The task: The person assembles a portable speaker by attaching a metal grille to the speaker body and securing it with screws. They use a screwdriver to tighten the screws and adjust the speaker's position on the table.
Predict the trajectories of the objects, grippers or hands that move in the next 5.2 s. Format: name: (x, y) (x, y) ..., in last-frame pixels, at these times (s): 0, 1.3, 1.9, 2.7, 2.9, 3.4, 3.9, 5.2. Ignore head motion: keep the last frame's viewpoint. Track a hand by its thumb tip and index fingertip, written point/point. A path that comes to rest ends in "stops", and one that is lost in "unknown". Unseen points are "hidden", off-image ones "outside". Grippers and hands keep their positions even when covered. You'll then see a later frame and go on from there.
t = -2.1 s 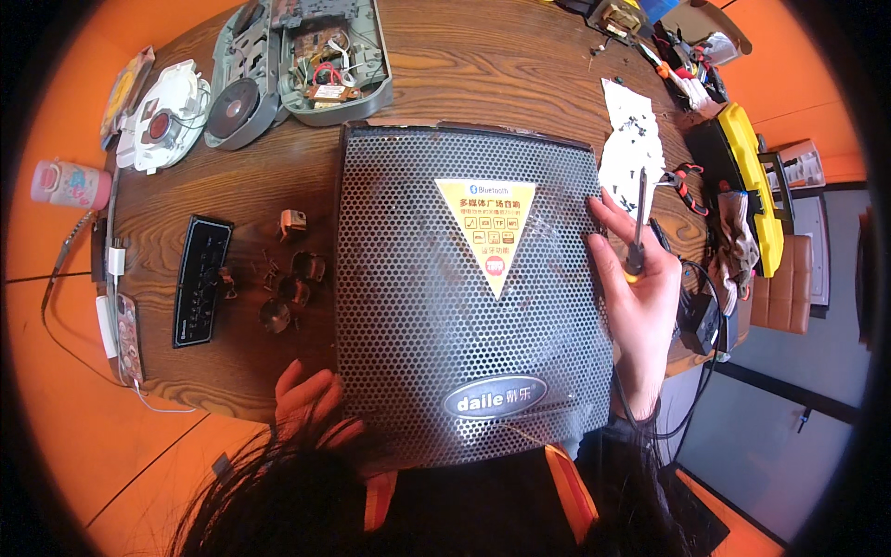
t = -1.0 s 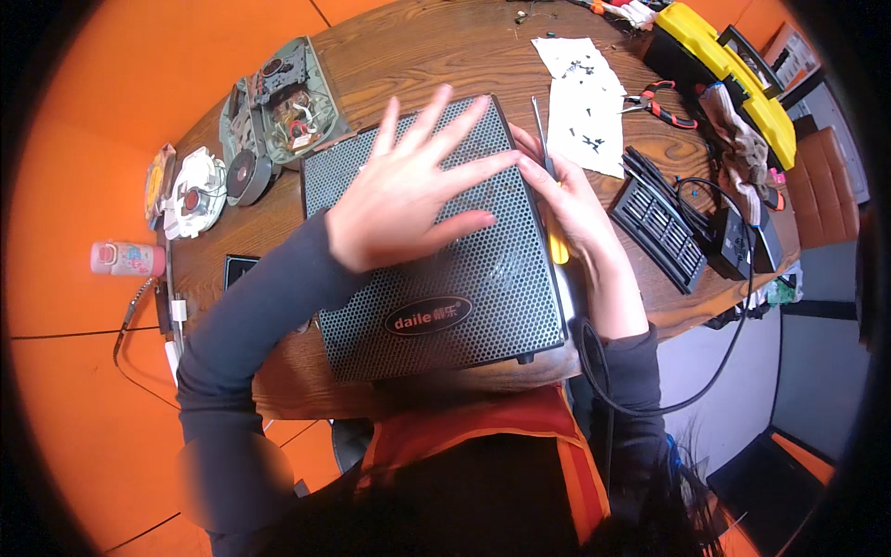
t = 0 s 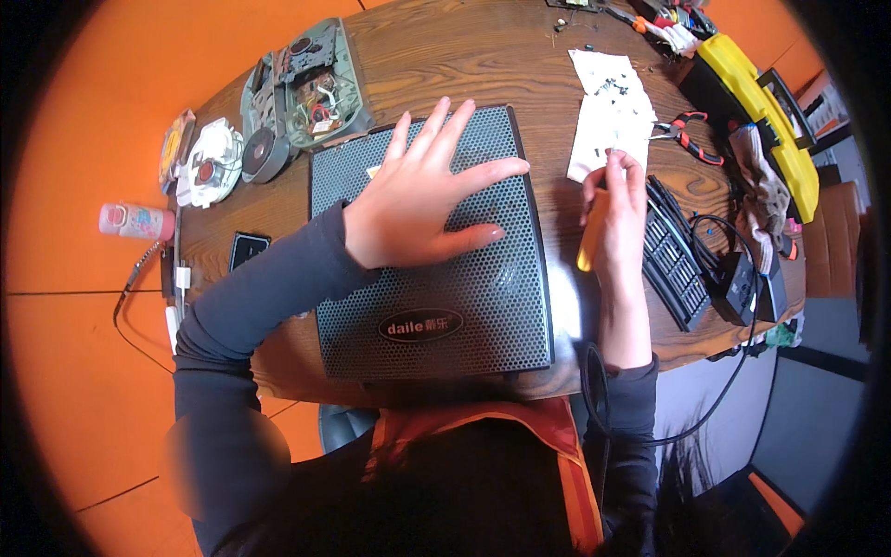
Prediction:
portable speaker with metal grille: (429, 258) (429, 258) (429, 258) (473, 159) (473, 162) (472, 157) (475, 154) (469, 169)
yellow-handled screwdriver: (596, 216) (570, 90) (638, 234) (442, 444) (449, 457) (448, 447) (396, 414) (614, 357)
left hand: (486, 227)/(522, 165) (504, 220)/(502, 138) (388, 334)/(361, 262) (447, 73)/(432, 78) (450, 69)/(433, 79) (440, 64)/(423, 78) (442, 70)/(426, 77) (481, 103)/(439, 72)
right hand: (609, 157)/(601, 156) (637, 25)/(604, 43) (736, 196)/(687, 222) (404, 451)/(446, 441) (420, 452)/(449, 452) (408, 449)/(441, 442) (359, 418)/(391, 410) (642, 312)/(609, 356)

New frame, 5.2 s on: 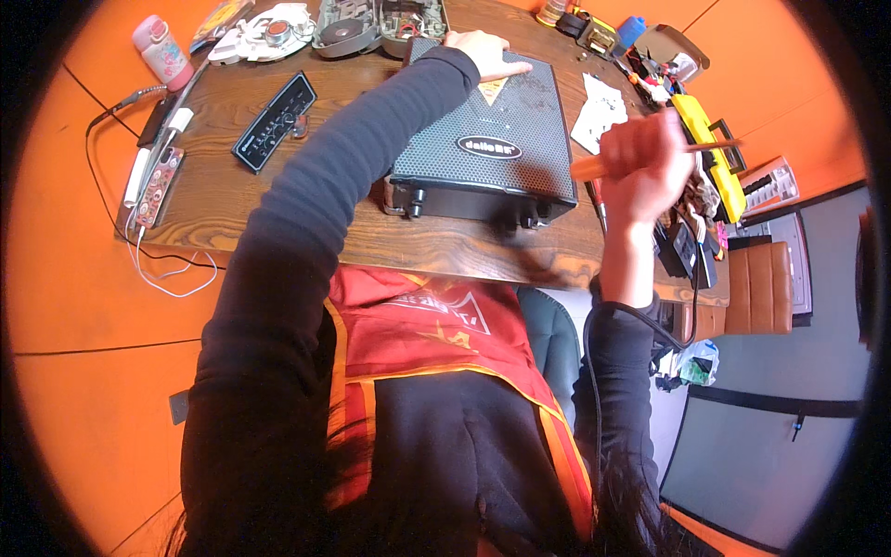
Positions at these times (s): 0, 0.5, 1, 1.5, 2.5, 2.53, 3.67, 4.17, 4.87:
portable speaker with metal grille: (483, 128) (483, 123) (484, 125) (484, 125) (481, 123) (481, 123) (508, 123) stops
yellow-handled screwdriver: (647, 157) (567, 67) outside (574, 40) (563, 146) (582, 141) hidden hidden hidden
left hand: (531, 73)/(501, 48) (472, 211)/(442, 128) (475, 233)/(448, 148) (471, 235)/(446, 142) (446, 199)/(401, 125) (444, 199)/(406, 131) (374, 239)/(396, 131) (467, 479)/(653, 475) (373, 163)/(290, 104)
right hand: (663, 116)/(642, 165) (569, 16)/(575, 67) outside (562, 2)/(571, 36) (586, 58)/(592, 121) (607, 63)/(607, 125) (685, 111)/(703, 60) (551, 316)/(598, 263) (621, 206)/(640, 164)

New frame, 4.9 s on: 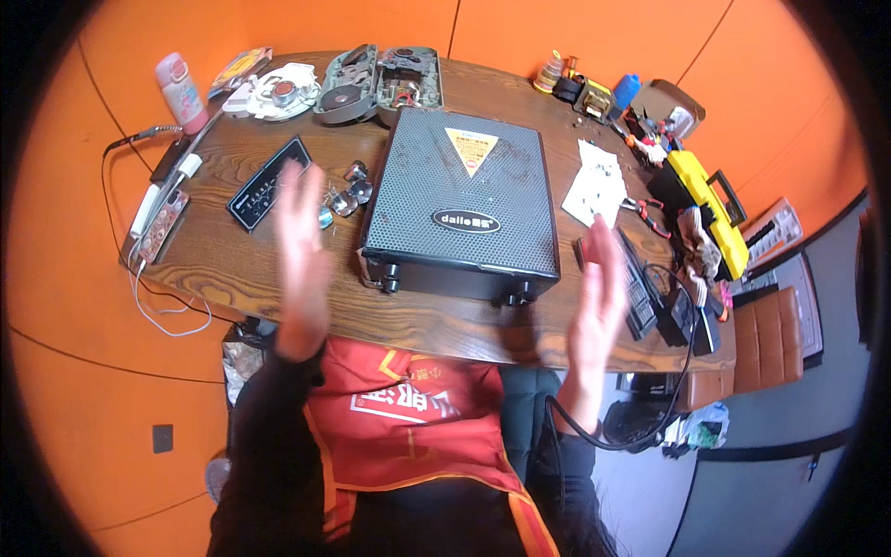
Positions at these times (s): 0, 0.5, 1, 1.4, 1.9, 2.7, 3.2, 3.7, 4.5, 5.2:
portable speaker with metal grille: (464, 195) (468, 220) (476, 199) stops
yellow-handled screwdriver: hidden hidden hidden hidden (556, 195) (557, 213) hidden hidden hidden (545, 218)
chrome corner protector: (324, 217) (324, 217) (324, 217) (324, 217) (324, 217) (324, 217) (324, 217) (320, 221) (505, 372) (543, 281)
left hand: (332, 234)/(268, 169) (413, 321)/(378, 237) (432, 287)/(390, 205) (421, 288)/(430, 241) (391, 269)/(401, 221) (387, 271)/(400, 224) (393, 280)/(378, 228) (337, 229)/(323, 207) (482, 403)/(502, 354) (474, 309)/(508, 272)
right hand: (602, 277)/(625, 228) (551, 314)/(568, 278) (579, 286)/(605, 256) (594, 297)/(595, 284) (557, 278)/(563, 259) (536, 240)/(551, 220) (546, 240)/(550, 225) (567, 247)/(573, 226) (487, 387)/(516, 348) (534, 305)/(554, 278)

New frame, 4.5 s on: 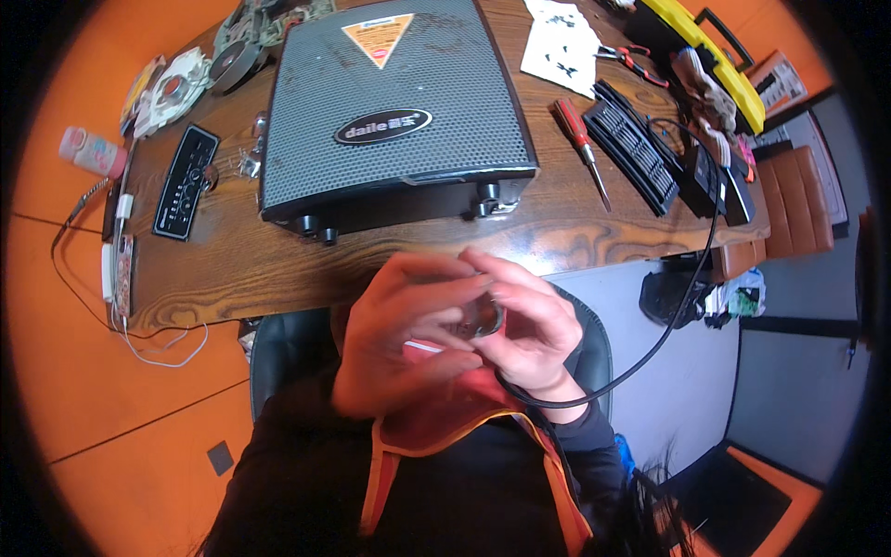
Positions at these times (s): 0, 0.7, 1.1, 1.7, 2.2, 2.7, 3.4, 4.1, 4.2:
yellow-handled screwdriver: hidden (501, 89) (501, 89) (501, 89) (501, 89) (501, 89) (501, 89) (559, 104) (578, 117)
chrome corner protector: (482, 317) (513, 169) (528, 160) (558, 182) (508, 166) (514, 169) (516, 174) hidden hidden
left hand: (467, 358)/(474, 291) (435, 230)/(460, 172) (439, 232)/(461, 176) (441, 226)/(456, 169) (441, 225)/(455, 167) (440, 224)/(455, 166) (484, 206)/(524, 174) (531, 204)/(530, 164) (540, 203)/(533, 160)
right hand: (469, 335)/(488, 281) (513, 203)/(527, 162) (494, 188)/(533, 153) (539, 196)/(560, 158) (498, 191)/(526, 140) (508, 194)/(528, 148) (575, 138)/(574, 123) (563, 110)/(572, 105) (590, 122)/(593, 118)

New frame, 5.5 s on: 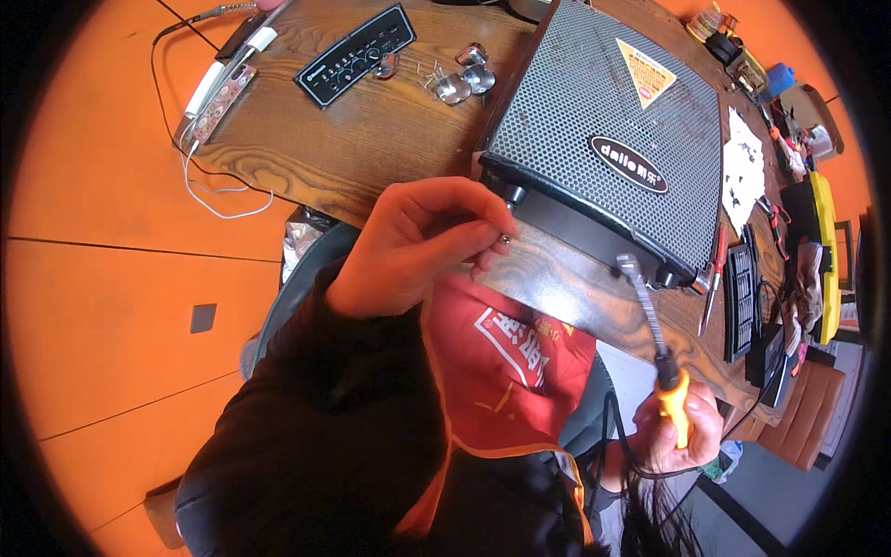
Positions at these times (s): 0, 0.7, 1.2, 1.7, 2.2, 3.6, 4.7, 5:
yellow-handled screwdriver: (667, 373) (614, 360) (634, 374) (717, 368) (723, 338) (721, 344) (713, 340) (709, 331)
chrome corner protector: (700, 283) (700, 283) (700, 283) (700, 283) (688, 274) (680, 271) (667, 260) (653, 259)
small screw: (504, 240) (519, 263) (555, 266) (675, 265) (695, 232) (691, 246) (670, 264) (646, 259)
left hand: (492, 235)/(508, 226) (494, 246)/(504, 241) (534, 262)/(531, 259) (638, 295)/(685, 262) (633, 274)/(679, 257) (638, 280)/(679, 266) (637, 270)/(676, 254) (645, 278)/(679, 262)
right hand: (652, 424)/(688, 391) (611, 408)/(630, 376) (607, 408)/(639, 383) (707, 408)/(710, 374) (711, 380)/(716, 355) (714, 383)/(713, 350) (715, 366)/(705, 335) (713, 351)/(716, 333)

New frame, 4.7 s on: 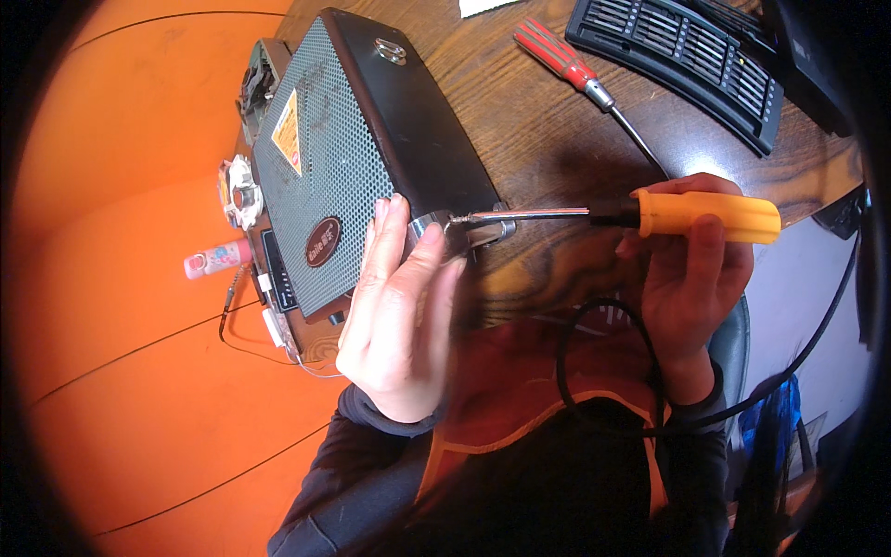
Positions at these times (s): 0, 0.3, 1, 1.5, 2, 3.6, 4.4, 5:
yellow-handled screwdriver: (633, 214) (635, 195) (669, 142) (669, 123) (663, 116) (703, 97) (697, 121) (661, 138)
chrome corner protector: (437, 234) (452, 229) (510, 182) (523, 174) (537, 173) (620, 92) (620, 92) (535, 205)
small screw: (458, 220) (479, 211) hidden hidden hidden hidden hidden (524, 185)
left hand: (442, 263)/(425, 229) (459, 258)/(441, 225) (475, 267)/(458, 221) stops
right hand: (716, 218)/(674, 173) (698, 190)/(702, 138) (711, 158)/(756, 82) (726, 112)/(759, 54) (712, 108)/(752, 42) (744, 97)/(738, 94) (761, 137)/(767, 66) (700, 131)/(761, 52)

